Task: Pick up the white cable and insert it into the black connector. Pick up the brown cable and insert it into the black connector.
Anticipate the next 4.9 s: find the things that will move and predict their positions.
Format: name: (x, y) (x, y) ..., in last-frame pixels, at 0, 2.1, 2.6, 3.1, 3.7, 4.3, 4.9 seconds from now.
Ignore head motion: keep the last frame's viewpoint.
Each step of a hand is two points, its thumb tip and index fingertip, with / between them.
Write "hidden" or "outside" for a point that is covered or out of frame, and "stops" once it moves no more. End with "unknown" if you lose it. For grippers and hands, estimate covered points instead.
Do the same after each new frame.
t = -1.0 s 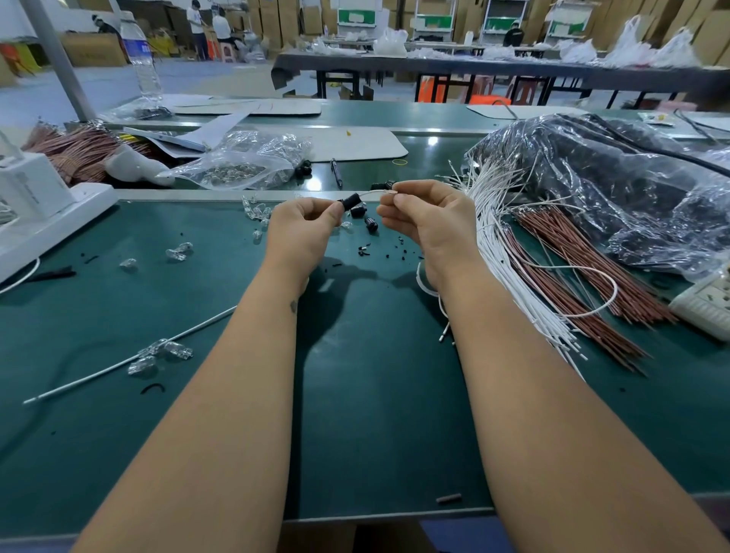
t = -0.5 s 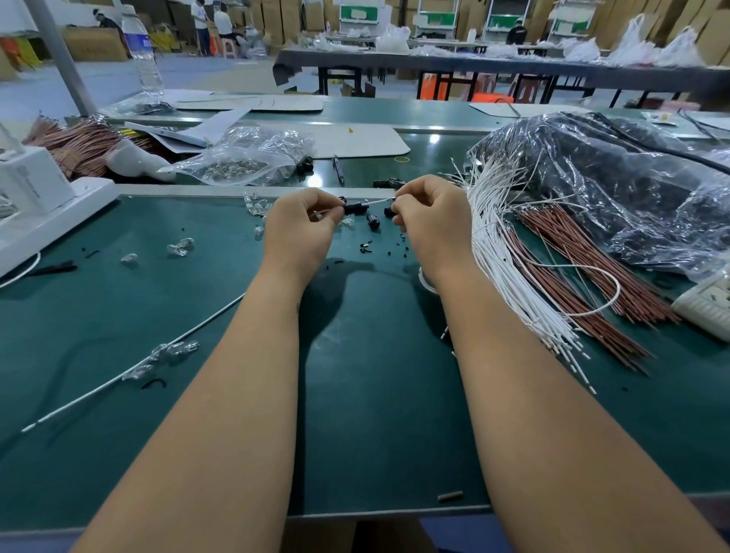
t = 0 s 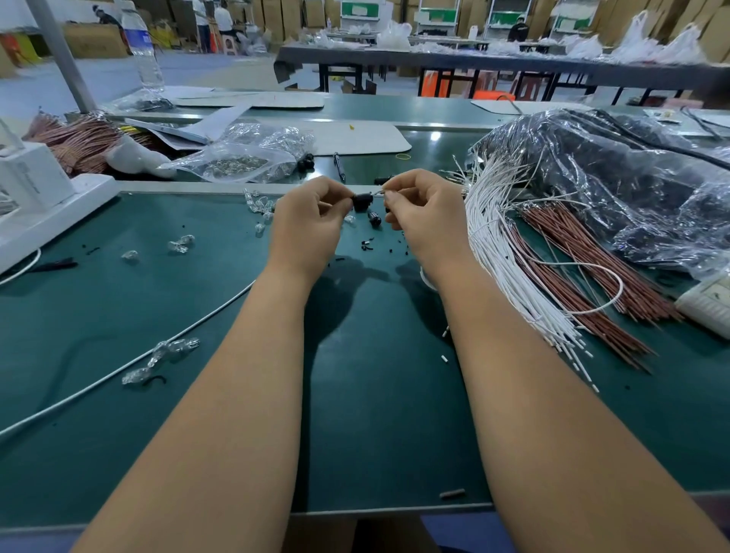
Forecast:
black connector: (362, 202) (389, 235) (387, 234) (359, 200) (360, 180) (360, 191) (358, 197)
white cable: (182, 334) (187, 349) (186, 350) (187, 354) stops
brown cable: hidden hidden (529, 203) (466, 114) (417, 162) (421, 185) (446, 174)
left hand: (345, 201)/(351, 198) (377, 228)/(381, 231) (377, 225)/(377, 232) (345, 195)/(347, 202) (347, 185)/(352, 186) (346, 191)/(348, 194) (343, 195)/(345, 199)

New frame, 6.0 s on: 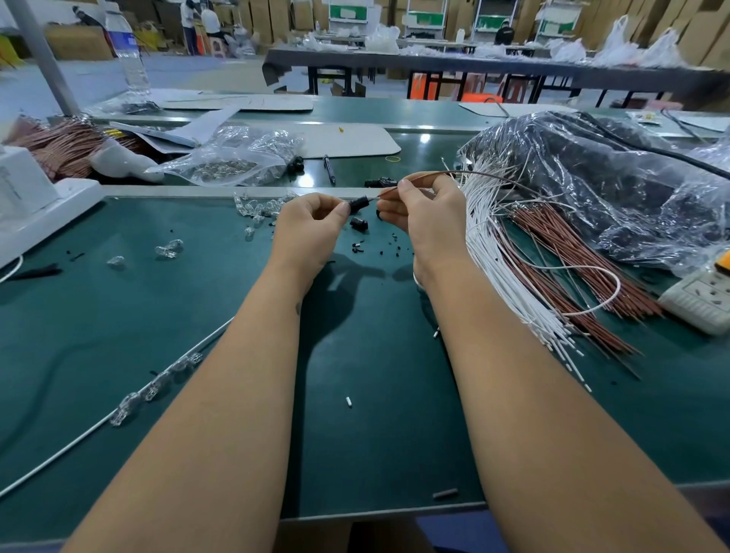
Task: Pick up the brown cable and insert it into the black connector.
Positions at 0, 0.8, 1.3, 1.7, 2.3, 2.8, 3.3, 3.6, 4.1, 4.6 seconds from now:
black connector: (358, 204) (356, 207) (385, 199) (374, 202) (363, 204) (365, 204) (364, 205) (367, 205) stops
white cable: (177, 363) (176, 365) (210, 333) (192, 354) (181, 373) (179, 377) stops
brown cable: (443, 172) (433, 180) (422, 193) (361, 206) (270, 254) (270, 256) (269, 257) (270, 252) (271, 256) (272, 263)
left hand: (347, 202)/(350, 211) (351, 204)/(354, 210) (322, 213)/(322, 222) (340, 210)/(346, 195) (350, 207)/(356, 207) (349, 208)/(355, 218) (350, 211)/(354, 221) (352, 209)/(355, 219) (354, 211)/(356, 216) (359, 212)/(362, 224)
right hand: (405, 185)/(403, 185) (364, 201)/(367, 196) (393, 197)/(389, 197) (381, 198)/(380, 197) (374, 193)/(368, 197) (384, 201)/(383, 203) (384, 198)/(380, 202) (381, 195)/(381, 204) (389, 197)/(385, 199) (386, 198)/(382, 200)

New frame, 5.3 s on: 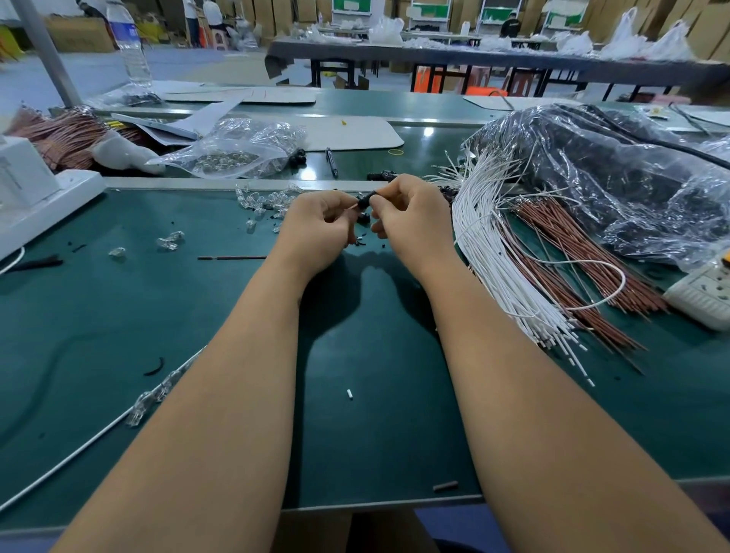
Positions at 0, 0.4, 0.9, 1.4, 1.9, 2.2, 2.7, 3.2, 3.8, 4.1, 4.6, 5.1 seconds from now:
black connector: (365, 201) (290, 185) (316, 176) (359, 202) (363, 204) (365, 209) (365, 210) (365, 208) (367, 210) (372, 212) (360, 204) (366, 209)
white cable: (169, 379) (161, 385) (149, 347) (154, 339) (155, 340) (156, 338) (157, 342) (156, 350) (156, 354) (157, 355) (154, 375) (156, 376)
brown cable: (265, 258) (206, 248) (246, 238) (270, 238) (272, 237) (271, 239) (269, 243) (266, 253) (268, 255) (273, 256) (265, 258) (266, 257)
small clear bulb: hidden hidden (334, 234) (382, 195) (379, 199) (378, 204) (377, 208) hidden hidden hidden hidden (379, 206)
left hand: (351, 211)/(365, 213) (268, 194)/(272, 190) (308, 193)/(321, 200) (349, 207)/(355, 215) (353, 208)/(358, 216) (354, 213)/(359, 223) (349, 216)/(355, 225) (348, 212)/(356, 220) (352, 215)/(357, 227) (358, 218)/(365, 228) (344, 211)/(352, 220) (350, 211)/(358, 218)
right hand: (373, 200)/(374, 204) (371, 212)/(352, 202) (340, 237)/(327, 229) (388, 184)/(379, 191) (383, 188)/(379, 193) (380, 193)/(383, 205) (379, 197)/(382, 210) (379, 197)/(382, 210) (380, 196)/(382, 210) (388, 200)/(388, 198) (388, 188)/(381, 190) (378, 190)/(378, 210)

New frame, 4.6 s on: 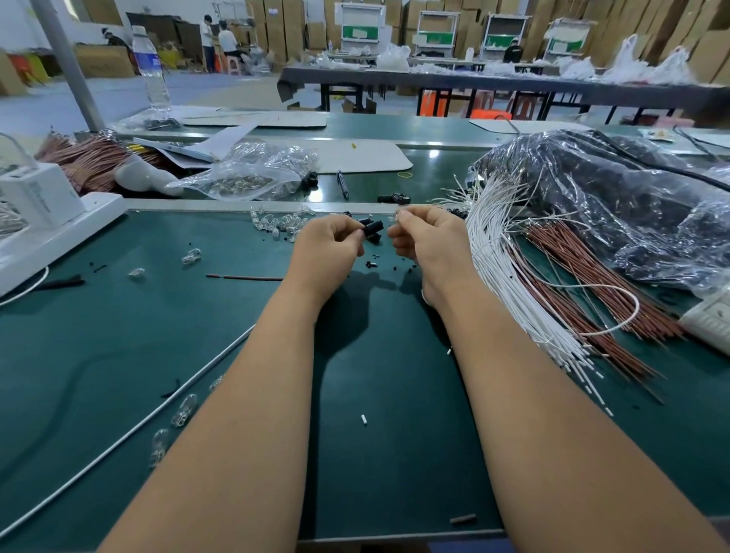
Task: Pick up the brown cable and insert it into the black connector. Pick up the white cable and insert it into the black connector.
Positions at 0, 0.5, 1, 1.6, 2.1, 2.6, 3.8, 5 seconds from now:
black connector: (373, 228) (379, 233) (387, 235) (383, 217) (360, 148) (152, 231) stops
white cable: (171, 398) (173, 399) (175, 404) (177, 407) outside outside (20, 328) (20, 328)
brown cable: (279, 279) (281, 279) (284, 279) (296, 275) (307, 138) hidden hidden hidden
left hand: (357, 234)/(365, 243) (363, 234)/(371, 241) (377, 234)/(380, 245) (376, 217)/(386, 225) (270, 139)/(288, 150) (69, 253)/(92, 241) (375, 229)/(400, 203) (311, 188)/(317, 191)
right hand: (400, 212)/(394, 215) (390, 214)/(391, 234) (391, 220)/(396, 234) (391, 206)/(398, 207) (363, 193)/(377, 176) (91, 499)/(50, 410) (467, 247)/(473, 236) (337, 228)/(324, 215)

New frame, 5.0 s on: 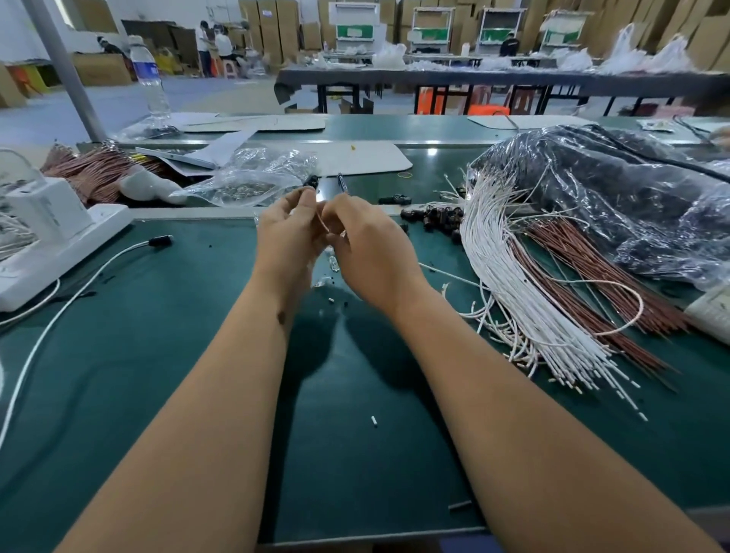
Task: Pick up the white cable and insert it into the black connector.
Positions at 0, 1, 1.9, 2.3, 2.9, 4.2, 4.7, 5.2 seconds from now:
black connector: hidden (280, 210) (330, 213) (342, 215) (354, 221) (375, 234) (353, 231) (340, 226)
white cable: (433, 269) (366, 210) (351, 321) (354, 322) (355, 325) (213, 287) (230, 307) (222, 304)
left hand: (314, 194)/(320, 196) (291, 212)/(284, 200) (332, 223)/(331, 205) (343, 227)/(341, 208) (347, 228)/(345, 213) (263, 235)/(268, 231) (343, 235)/(347, 230) (327, 228)/(332, 230)
right hand: (340, 232)/(327, 220) (424, 179)/(416, 173) (375, 211)/(372, 217) (375, 210)/(371, 218) (382, 221)/(365, 213) (383, 229)/(380, 234) (360, 233)/(355, 227) (374, 222)/(370, 220)

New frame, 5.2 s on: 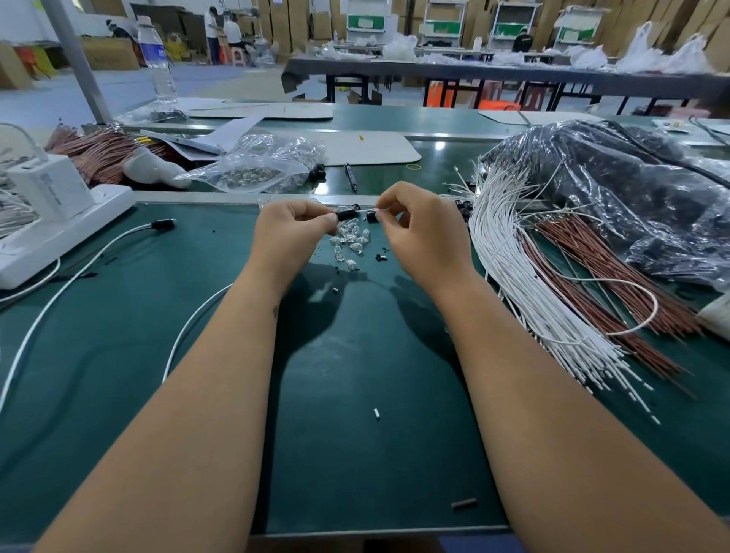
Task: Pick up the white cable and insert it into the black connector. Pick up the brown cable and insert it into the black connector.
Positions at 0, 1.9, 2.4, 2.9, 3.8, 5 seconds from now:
black connector: (347, 214) (377, 217) (376, 220) (355, 197) (367, 200) (371, 218)
brown cable: hidden hidden hidden (570, 116) (442, 194) (470, 172)
left hand: (333, 216)/(338, 218) (369, 214)/(369, 220) (366, 216)/(368, 223) (343, 197)/(346, 212) (353, 203)/(354, 211) (358, 218)/(361, 226)

